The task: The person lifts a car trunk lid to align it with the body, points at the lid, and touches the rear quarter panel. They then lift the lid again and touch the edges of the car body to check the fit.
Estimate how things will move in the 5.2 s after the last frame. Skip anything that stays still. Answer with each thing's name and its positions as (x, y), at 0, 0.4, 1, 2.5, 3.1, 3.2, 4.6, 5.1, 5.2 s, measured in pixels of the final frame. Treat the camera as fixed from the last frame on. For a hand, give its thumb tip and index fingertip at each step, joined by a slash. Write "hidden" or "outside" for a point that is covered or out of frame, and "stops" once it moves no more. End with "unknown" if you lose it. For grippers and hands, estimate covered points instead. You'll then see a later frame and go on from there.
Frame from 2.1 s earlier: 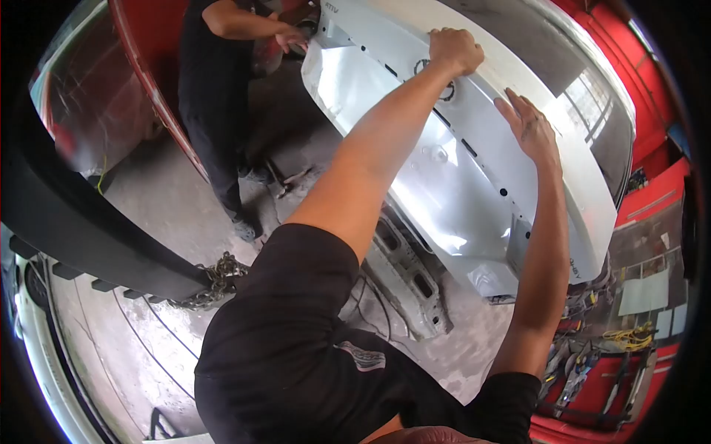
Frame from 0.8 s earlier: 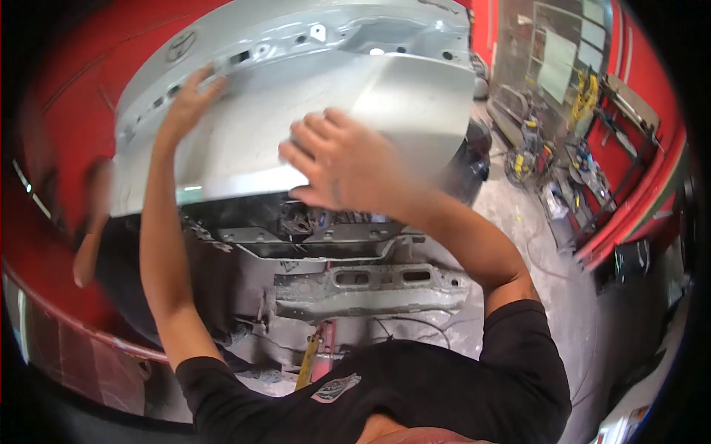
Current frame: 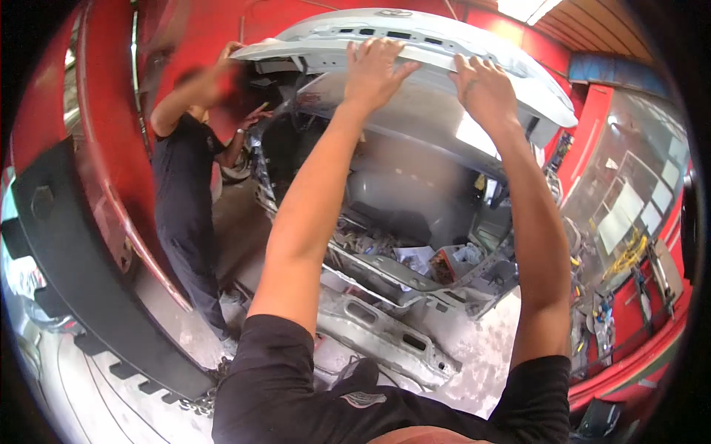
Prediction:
silver car trunk lid: (417, 42) (438, 47) (424, 52) (434, 41) (446, 60) (450, 58) hidden hidden hidden
left hand: (417, 66)/(402, 43) (405, 70)/(407, 43) (398, 75)/(401, 44) (421, 80)/(425, 50) (417, 72)/(429, 41) (419, 68)/(429, 38) (348, 234)/(341, 210) (305, 413)/(306, 409) (308, 409)/(308, 404)
right hand: (455, 75)/(463, 60) (454, 76)/(462, 64) (445, 75)/(453, 61) (445, 90)/(456, 55) (502, 114)/(511, 76) (504, 109)/(512, 72) (431, 141)/(439, 121) (412, 157)/(420, 143) (412, 157)/(419, 145)

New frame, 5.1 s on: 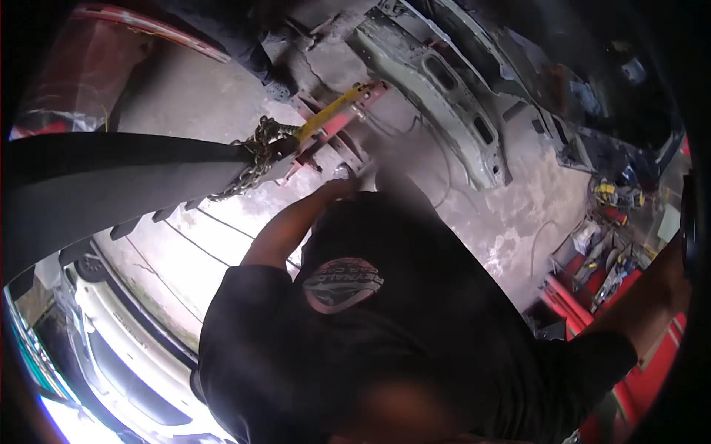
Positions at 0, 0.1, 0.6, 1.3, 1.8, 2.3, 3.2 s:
left hand: (354, 192)/(355, 185) (359, 188)/(359, 180) (382, 156)/(389, 148) (348, 61)/(353, 51) unknown

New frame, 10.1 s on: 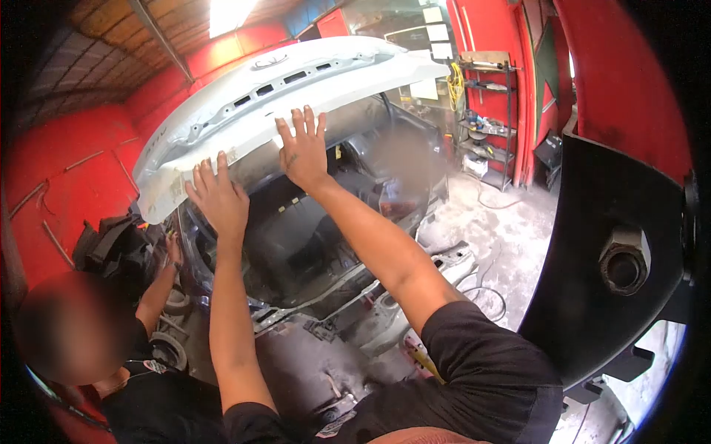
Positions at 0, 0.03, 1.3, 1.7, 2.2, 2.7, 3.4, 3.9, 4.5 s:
silver car trunk lid: (278, 94) (277, 92) (271, 106) (273, 103) (260, 106) (241, 110) (258, 96) stops
left hand: (232, 185)/(221, 153) (231, 184)/(221, 153) (227, 179)/(219, 149) (228, 178)/(218, 149) (219, 171)/(211, 140) (209, 154)/(203, 123) (205, 135)/(195, 110) (214, 140)/(192, 110) (216, 143)/(191, 111)
right hand: (289, 147)/(282, 119) (287, 147)/(281, 119) (281, 143)/(276, 112) (282, 141)/(275, 112) (277, 143)/(267, 109) (266, 148)/(257, 114) (298, 246)/(291, 230) (296, 260)/(288, 248) (300, 264)/(290, 254)

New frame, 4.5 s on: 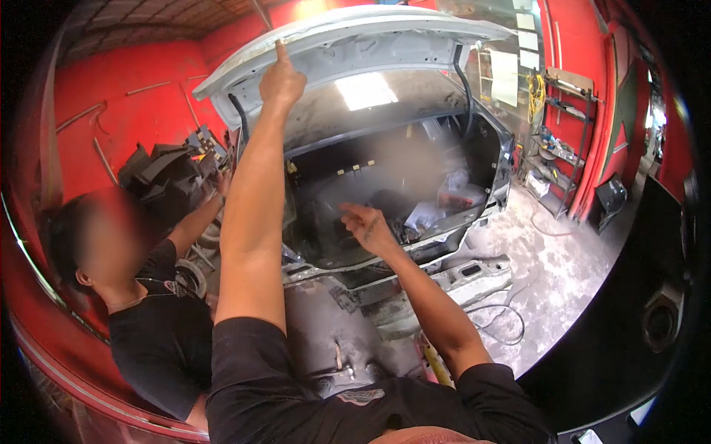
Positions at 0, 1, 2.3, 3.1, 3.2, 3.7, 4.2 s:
silver car trunk lid: (347, 40) (335, 44) (328, 45) (356, 39) (354, 41) (340, 45) (310, 64)
left hand: (295, 76)/(275, 42) (299, 87)/(276, 50) (300, 91)/(277, 54) (302, 92)/(280, 54) (302, 92)/(281, 55) (304, 98)/(279, 63) (305, 123)/(286, 87)
right hand: (350, 220)/(344, 206) (339, 217)/(329, 205) (339, 210)/(330, 196) (344, 204)/(337, 193) (344, 204)/(336, 194) (349, 153)/(343, 141) (316, 87)/(304, 65)

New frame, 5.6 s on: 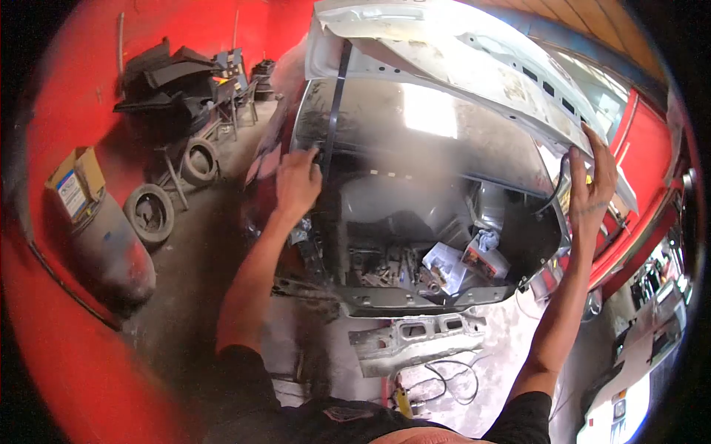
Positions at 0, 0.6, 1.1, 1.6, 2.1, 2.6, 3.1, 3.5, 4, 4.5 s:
silver car trunk lid: (483, 67) (479, 68) (447, 53) (419, 42) (395, 35) (419, 39) (430, 38) (362, 17) (378, 17) (325, 14)
left hand: (317, 169)/(315, 151) (316, 198)/(314, 173) unknown

